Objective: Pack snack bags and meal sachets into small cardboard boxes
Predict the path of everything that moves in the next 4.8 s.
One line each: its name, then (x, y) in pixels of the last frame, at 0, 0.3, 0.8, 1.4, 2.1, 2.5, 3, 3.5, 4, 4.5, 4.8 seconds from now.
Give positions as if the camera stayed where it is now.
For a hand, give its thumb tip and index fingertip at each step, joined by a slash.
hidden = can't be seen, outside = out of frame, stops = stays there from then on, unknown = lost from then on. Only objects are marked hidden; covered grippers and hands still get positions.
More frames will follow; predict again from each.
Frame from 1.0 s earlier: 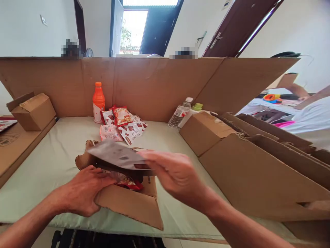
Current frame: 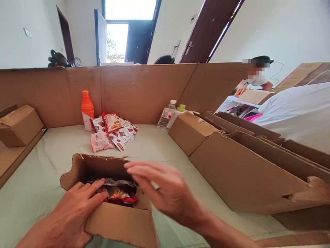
white NutriMotion meal sachet: (121, 139) (121, 139) (122, 135) (143, 145) (150, 159) (190, 128) (111, 174) (111, 177) (107, 179) (108, 176) (104, 180)
left hand: (83, 230)/(108, 198) (87, 225)/(109, 196) (89, 206)/(104, 196) (85, 224)/(108, 195) (87, 223)/(107, 197) (90, 226)/(108, 199) (92, 228)/(108, 199) (91, 227)/(108, 200) (94, 220)/(107, 199) stops
right hand: (135, 174)/(127, 178) (140, 137)/(134, 135) (117, 146)/(120, 138) (151, 151)/(144, 153) (159, 167)/(157, 172) (191, 165)/(187, 155) (133, 175)/(117, 178) (136, 179)/(133, 184) (129, 185)/(124, 186) (123, 176)/(120, 181) (120, 185)/(119, 187)

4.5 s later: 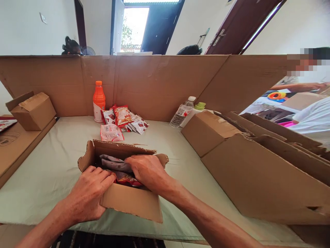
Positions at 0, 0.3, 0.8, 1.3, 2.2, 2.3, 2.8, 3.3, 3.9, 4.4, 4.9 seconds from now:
white NutriMotion meal sachet: (117, 164) (113, 167) (114, 166) (114, 167) (115, 166) (114, 166) (112, 167) (111, 167) (125, 163) stops
right hand: (131, 164)/(128, 169) (128, 173)/(126, 175) (131, 171)/(126, 171) (123, 168)/(128, 175) (124, 165)/(128, 171) (124, 166)/(125, 171) (118, 173)/(117, 171) (118, 169)/(114, 171) (157, 170)/(150, 159) (162, 173)/(162, 160) (144, 178)/(137, 170)

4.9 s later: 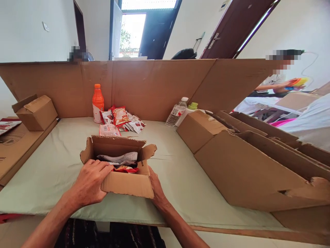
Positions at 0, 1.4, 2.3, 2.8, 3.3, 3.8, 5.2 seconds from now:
small cardboard box with tape residue: (120, 167) (120, 163) (124, 163) (119, 162) (117, 157) (115, 152) (116, 165)
left hand: (105, 186)/(113, 172) (96, 188)/(113, 168) (115, 190)/(125, 150) (94, 181)/(102, 159) (92, 175)/(99, 168) (92, 162)/(93, 150) (100, 195)/(104, 173)
right hand: (140, 172)/(134, 166) (149, 152)/(147, 142) (147, 158)/(139, 153) (146, 170)/(141, 157) (135, 154)/(131, 138) (139, 151)/(135, 145) (148, 163)/(142, 154)

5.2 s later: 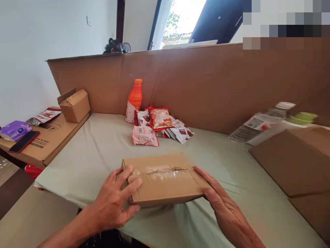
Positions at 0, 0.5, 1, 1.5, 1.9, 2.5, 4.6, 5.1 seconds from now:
small cardboard box with tape residue: (162, 179) (103, 160) (56, 134) (60, 126) (64, 116) stops
left hand: (133, 205)/(141, 182) (82, 182)/(84, 167) (44, 145)/(39, 134) (57, 131)/(52, 124) (74, 153)/(69, 141) (90, 169)/(90, 160) unknown
right hand: (204, 185)/(193, 169) (118, 159)/(120, 142) (66, 126)/(69, 113) (70, 134)/(72, 125) (101, 170)/(95, 162) (156, 211)/(148, 195) unknown

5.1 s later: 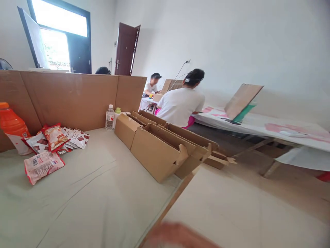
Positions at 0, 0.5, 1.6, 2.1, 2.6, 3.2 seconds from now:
small cardboard box with notched flap: (157, 152) (125, 159) hidden (68, 228) (63, 224) (69, 205)
pink snack bag: (43, 166) (43, 166) (43, 166) (55, 181) (99, 183) (106, 143)

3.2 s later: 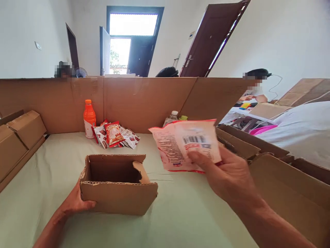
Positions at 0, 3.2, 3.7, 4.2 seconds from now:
small cardboard box with notched flap: (118, 185) (116, 189) (112, 187) (111, 192)
pink snack bag: (186, 145) (133, 158) (133, 158) (136, 160)
left hand: (94, 204)/(90, 167) (89, 211)/(84, 168) (90, 207)/(91, 177) (90, 210)/(86, 205)
right hand: (184, 151)/(181, 148) (111, 198)/(112, 206) (145, 158)/(144, 161) (139, 160)/(139, 157)

